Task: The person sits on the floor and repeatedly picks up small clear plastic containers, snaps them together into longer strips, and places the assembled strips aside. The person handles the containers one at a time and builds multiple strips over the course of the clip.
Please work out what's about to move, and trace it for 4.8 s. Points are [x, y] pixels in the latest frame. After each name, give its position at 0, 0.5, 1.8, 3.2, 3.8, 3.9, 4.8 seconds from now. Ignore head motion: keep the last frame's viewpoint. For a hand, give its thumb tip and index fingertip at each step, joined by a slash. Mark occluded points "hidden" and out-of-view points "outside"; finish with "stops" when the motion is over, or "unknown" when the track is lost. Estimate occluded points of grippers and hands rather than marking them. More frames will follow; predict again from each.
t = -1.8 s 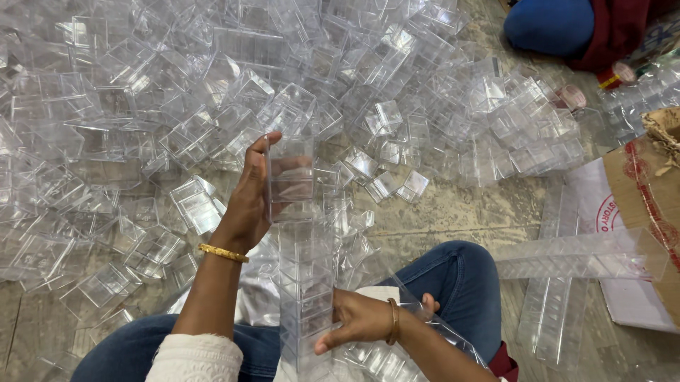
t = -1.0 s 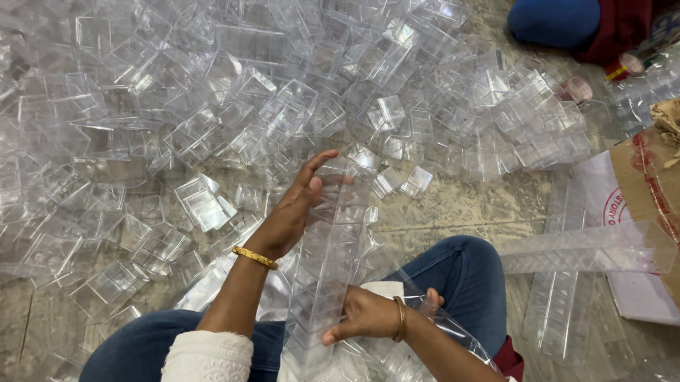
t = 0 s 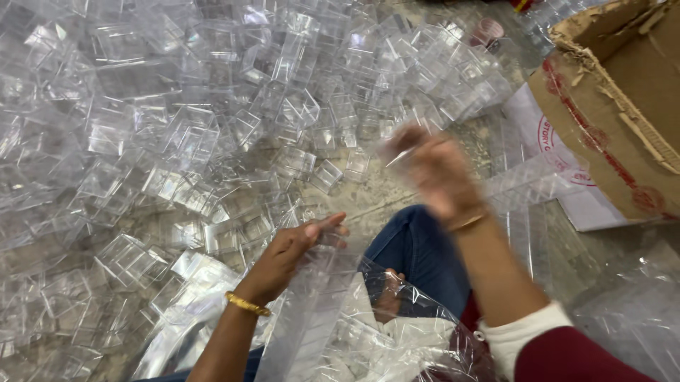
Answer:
stack of clear plastic containers: [308, 313] [286, 301] [295, 278] [240, 271] [243, 258] [242, 259] [249, 268]
small clear plastic container: [409, 149] [598, 164] hidden hidden hidden hidden hidden
left hand: [312, 226]/[338, 227] [259, 215]/[277, 193] [293, 208]/[282, 184] [167, 211]/[143, 171] [187, 183]/[174, 151] [199, 184]/[174, 149] [191, 192]/[204, 160]
right hand: [411, 159]/[396, 149] [571, 181]/[589, 141] [330, 153]/[330, 149] [291, 364]/[295, 287] [300, 352]/[289, 297] [300, 353]/[287, 298] [300, 351]/[277, 300]

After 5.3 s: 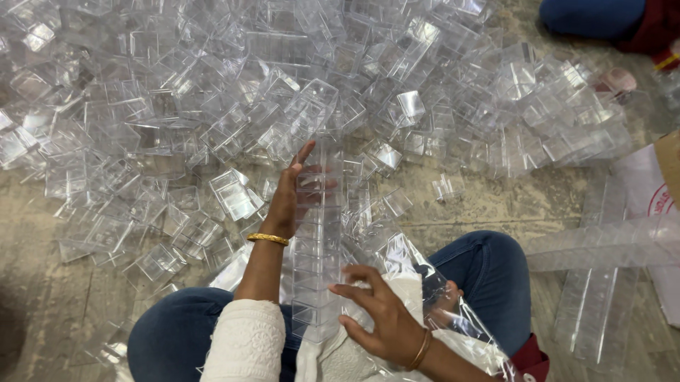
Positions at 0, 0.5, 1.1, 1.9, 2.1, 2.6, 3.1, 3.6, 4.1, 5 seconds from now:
stack of clear plastic containers: [317, 239] [319, 243] [330, 249] [343, 262] [336, 268] [392, 227] [558, 374] outside [420, 292] [430, 309]
clear plastic bag with container stacks: [420, 302] [420, 302] [420, 302] [420, 302] [420, 302] [420, 302] [391, 291] [398, 288] [434, 302] [435, 318]
small clear plastic container: hidden hidden [352, 169] [376, 172] hidden hidden hidden hidden hidden hidden
left hand: [298, 164]/[311, 141] [307, 166]/[319, 143] [326, 167]/[338, 144] [356, 181]/[356, 151] [343, 178]/[342, 151] [339, 187]/[335, 160] [465, 314]/[474, 316] [513, 327]/[526, 314] outside outside
right hand: [341, 321]/[332, 288] [341, 315]/[335, 291] [356, 268]/[354, 232] [383, 165]/[397, 146] [409, 158]/[456, 122] [411, 306]/[427, 249] outside/[607, 376] outside [469, 366]/[473, 330] [498, 323]/[472, 312]

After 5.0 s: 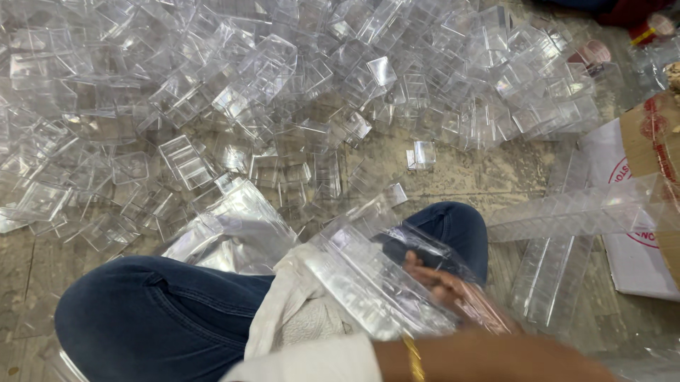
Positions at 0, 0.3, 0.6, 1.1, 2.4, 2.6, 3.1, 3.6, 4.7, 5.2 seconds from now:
stack of clear plastic containers: [388, 274] [402, 289] [408, 286] [398, 276] [339, 219] stops
stack of clear plastic containers: hidden hidden hidden hidden [232, 122] [245, 142] [283, 139] [296, 144] [303, 130] [283, 101]
clear plastic bag with container stacks: [388, 281] [393, 298] [397, 294] [392, 285] [347, 237] stops
left hand: outside [358, 201]/[378, 184] [328, 230]/[352, 206] [319, 230]/[341, 204] [210, 97]/[222, 105] [234, 110]/[244, 115] [274, 119]/[271, 115] [284, 130]/[295, 120] [289, 131]/[289, 126] [263, 104]/[267, 109]
right hand: [449, 285]/[428, 277] [470, 289]/[446, 286] [468, 290]/[447, 291] [467, 287]/[443, 287] [336, 173]/[327, 155] [320, 164]/[303, 139] [308, 107]/[318, 109] [316, 129]/[329, 141] [340, 106]/[337, 103] [317, 27]/[304, 35]

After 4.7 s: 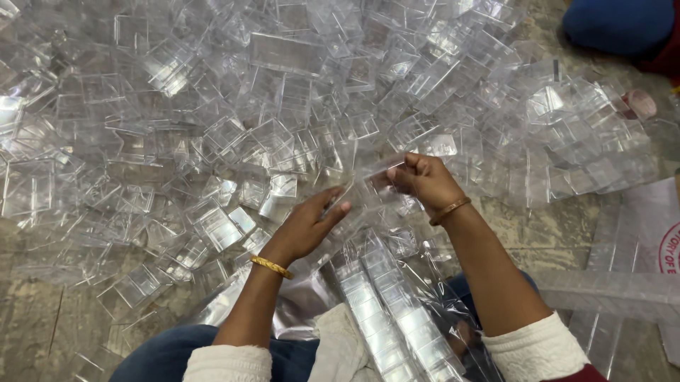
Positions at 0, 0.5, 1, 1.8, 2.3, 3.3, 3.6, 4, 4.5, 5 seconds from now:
stack of clear plastic containers: [356, 196] [342, 172] [313, 162] [382, 203] [396, 204] [398, 200] [398, 200] [368, 168] [333, 197] [338, 207]
left hand: [346, 205]/[339, 190] [325, 180]/[321, 175] [299, 166]/[285, 155] [361, 232]/[342, 189] [367, 235]/[347, 190] [369, 235]/[351, 191] [368, 234]/[350, 192] [340, 197]/[348, 179] [284, 169]/[286, 156] [300, 173]/[278, 159]
right hand: [396, 173]/[391, 168] [385, 101]/[367, 103] [356, 127]/[346, 113] [422, 181]/[411, 179] [489, 140]/[498, 140] [461, 177]/[461, 163] [454, 183]/[457, 166] [373, 259]/[384, 220] [359, 269]/[385, 230] [368, 280]/[390, 234]

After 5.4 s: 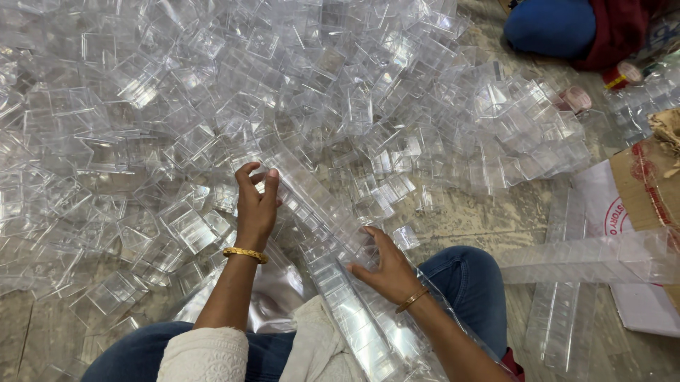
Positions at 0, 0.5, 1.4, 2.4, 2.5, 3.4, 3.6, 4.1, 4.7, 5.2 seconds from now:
stack of clear plastic containers: [313, 204] [317, 224] [324, 243] [353, 156] [356, 155] [326, 140] [346, 165] [350, 198] [378, 220] [419, 180]
left hand: [276, 171]/[257, 163] [303, 188]/[284, 163] [305, 195]/[283, 157] [349, 241]/[337, 180] [348, 236]/[333, 174] [321, 212]/[300, 165] [319, 224]/[308, 180] [305, 236]/[309, 195] [310, 252]/[325, 208] [368, 254]/[362, 198]
right hand: [350, 269]/[366, 228] [339, 300]/[351, 217] [359, 313]/[356, 226] [341, 246]/[378, 186] [331, 258]/[351, 209] [455, 231]/[482, 207] [397, 234]/[421, 208] [405, 236]/[410, 212] [436, 233]/[431, 179] [385, 262]/[393, 212]

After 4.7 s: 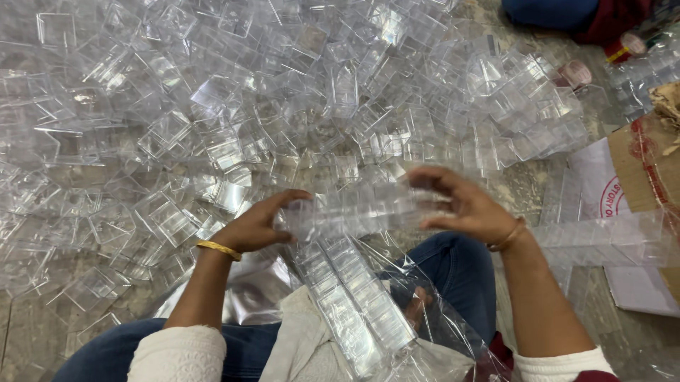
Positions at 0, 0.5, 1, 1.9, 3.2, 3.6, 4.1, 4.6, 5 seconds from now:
stack of clear plastic containers: [361, 209] [403, 167] [528, 293] [457, 297] hidden hidden hidden hidden hidden
clear plastic bag with container stacks: [370, 302] [370, 302] [368, 292] [389, 287] outside outside hidden hidden hidden
left hand: [293, 243]/[308, 198] [349, 245]/[343, 187] outside [559, 379]/[557, 365] [353, 297]/[357, 284] [371, 317]/[374, 306] [350, 307]/[351, 299] [237, 247]/[238, 241] [267, 242]/[268, 237]
right hand: [419, 222]/[414, 165] [368, 252]/[378, 201] [520, 373]/[530, 319] outside/[562, 363] outside outside unknown

